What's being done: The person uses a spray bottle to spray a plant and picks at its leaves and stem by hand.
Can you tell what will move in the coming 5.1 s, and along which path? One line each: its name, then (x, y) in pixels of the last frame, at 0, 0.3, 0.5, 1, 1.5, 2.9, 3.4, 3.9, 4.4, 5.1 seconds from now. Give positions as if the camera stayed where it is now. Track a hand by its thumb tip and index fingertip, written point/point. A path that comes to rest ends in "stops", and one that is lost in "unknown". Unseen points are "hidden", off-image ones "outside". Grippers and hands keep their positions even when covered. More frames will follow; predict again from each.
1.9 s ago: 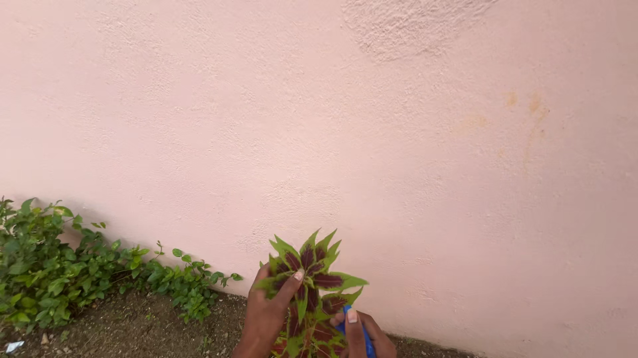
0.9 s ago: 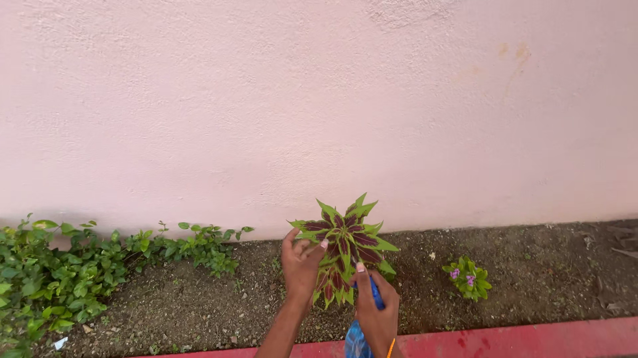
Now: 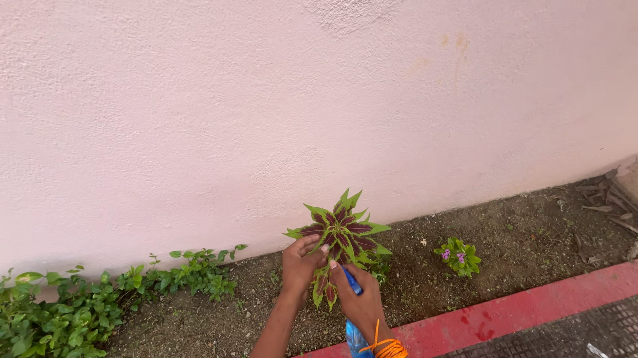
blue spray bottle: (357, 320) (366, 320) (375, 321) (379, 317) (385, 325) (380, 330) (376, 327) (383, 325) (390, 319) (389, 313)
left hand: (324, 250)/(320, 238) (328, 249)/(323, 235) (339, 238)/(329, 232) (327, 246)/(327, 228) (343, 245)/(338, 233) (336, 244)/(333, 235) (330, 248)/(327, 238) (349, 258)/(335, 244) (345, 258)/(329, 245) (345, 224)/(347, 229)
right hand: (335, 267)/(335, 280) (344, 265)/(343, 280) (352, 262)/(353, 280) (359, 258)/(360, 275) (365, 262)/(365, 278) (348, 273)/(353, 288) (346, 273)/(349, 285) (361, 266)/(360, 277) (372, 261)/(371, 272) (369, 254)/(370, 268)

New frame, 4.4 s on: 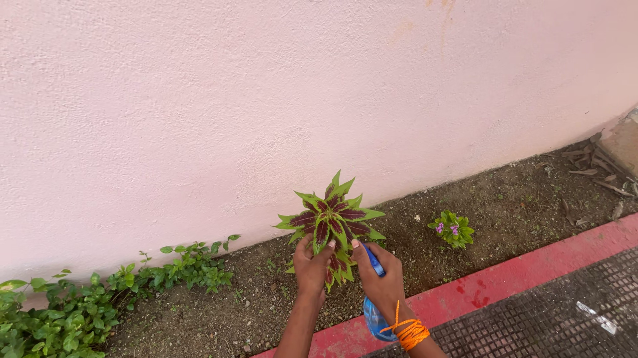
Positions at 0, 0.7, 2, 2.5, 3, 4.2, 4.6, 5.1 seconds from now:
left hand: (331, 245)/(315, 234) (329, 212)/(331, 216) (309, 204)/(323, 208) (341, 221)/(338, 214) (334, 219)/(330, 218) (322, 215)/(322, 216) (319, 219)/(319, 218) (330, 229)/(318, 225)

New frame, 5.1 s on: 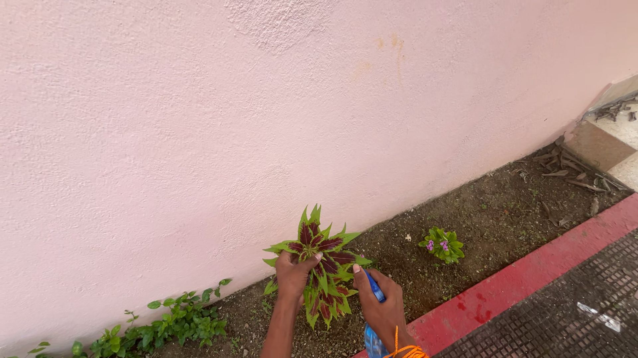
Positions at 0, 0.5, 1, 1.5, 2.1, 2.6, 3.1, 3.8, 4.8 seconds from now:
blue spray bottle: (376, 323) (378, 323) (377, 326) (373, 338) (374, 340) (375, 339) (388, 333) (402, 323) (408, 314)
left hand: (320, 256)/(308, 252) (317, 260)/(306, 257) (314, 265)/(296, 259) (313, 268)/(301, 259) (313, 268)/(301, 260) (306, 264)/(311, 261) (310, 296)/(297, 285) (332, 267)/(316, 260) (324, 260)/(322, 259)
right hand: (357, 269)/(359, 284) (362, 268)/(362, 283) (356, 271)/(358, 285) (341, 286)/(348, 301) (340, 286)/(349, 302) (345, 288)/(351, 302) (361, 274)/(362, 289) (375, 266)/(373, 283) (368, 273)/(366, 284)

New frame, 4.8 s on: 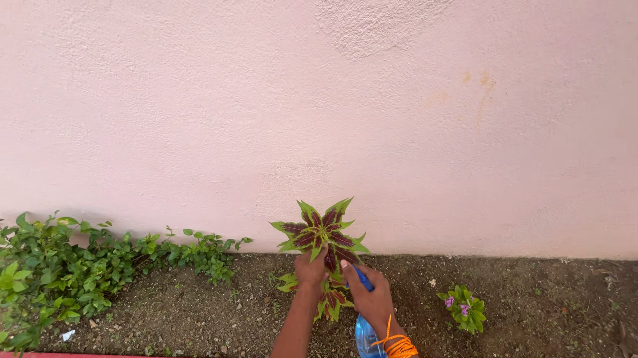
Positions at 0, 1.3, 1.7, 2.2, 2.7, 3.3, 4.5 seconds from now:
blue spray bottle: (368, 319) (362, 317) (364, 320) (338, 322) (329, 335) (326, 347) (306, 332)
left hand: (325, 247)/(324, 247) (312, 243)/(317, 242) (309, 256)/(307, 249) (314, 263)/(316, 255) (311, 271)/(314, 270) (313, 269)/(314, 264) (297, 239)/(294, 230)
right hand: (345, 267)/(343, 278) (339, 269)/(343, 291) (341, 270)/(343, 293) (316, 274)/(322, 291) (318, 277)/(322, 299) (306, 290)/(315, 310) (293, 279)/(297, 289)

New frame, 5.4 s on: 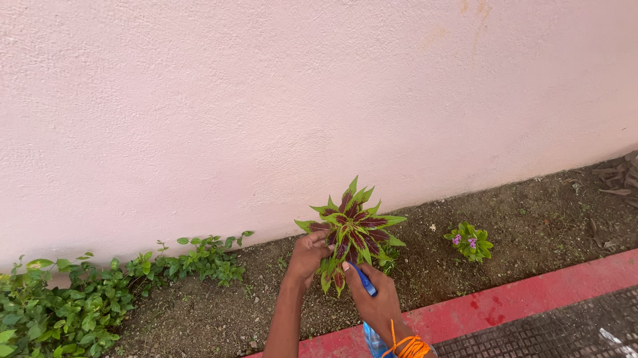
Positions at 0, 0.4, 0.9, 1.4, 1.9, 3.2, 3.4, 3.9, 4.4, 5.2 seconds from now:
blue spray bottle: (373, 319) (366, 311) (365, 314) (364, 320) (371, 323) (383, 329) (385, 332) (395, 326) (416, 298) (401, 292)
left hand: (332, 249)/(334, 233) (318, 253)/(320, 227) (320, 251)/(319, 230) (307, 228)/(320, 230) (307, 240)/(318, 243) (338, 270)/(334, 264) (334, 268)/(331, 264) (323, 268)/(326, 267) (326, 207)/(309, 195) (352, 269)/(348, 244)
right hand: (346, 267)/(351, 283) (331, 259)/(337, 271) (328, 263)/(339, 278) (330, 271)/(341, 286) (338, 275)/(347, 288) (346, 283)/(361, 300) (346, 287)/(359, 303) (373, 277)/(372, 288) (404, 252)/(395, 259) (376, 258)/(376, 273)

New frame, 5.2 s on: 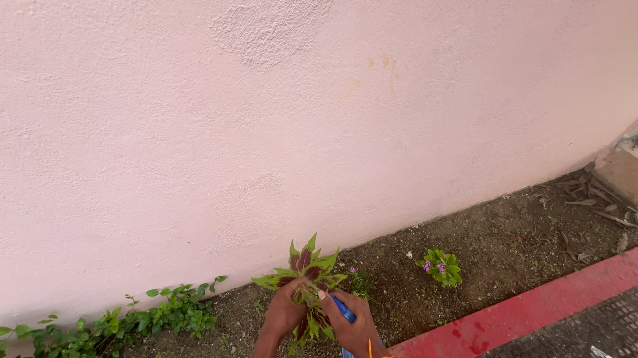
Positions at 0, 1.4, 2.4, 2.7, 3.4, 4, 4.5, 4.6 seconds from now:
blue spray bottle: (348, 328) (358, 341) (348, 336) (346, 340) (339, 339) (348, 345) stops
left hand: (309, 305)/(306, 279) (293, 302)/(300, 282) (291, 284)/(288, 285) (290, 291)/(271, 285) (292, 296)/(289, 279) (293, 298)/(288, 279) (294, 300)/(293, 287) (293, 300)/(285, 285)
right hand: (322, 295)/(325, 310) (321, 296)/(327, 307) (314, 291)/(317, 293) (309, 296)/(313, 299) (297, 295)/(309, 308) (304, 300)/(319, 314) (303, 301)/(310, 309) (313, 296)/(318, 302)

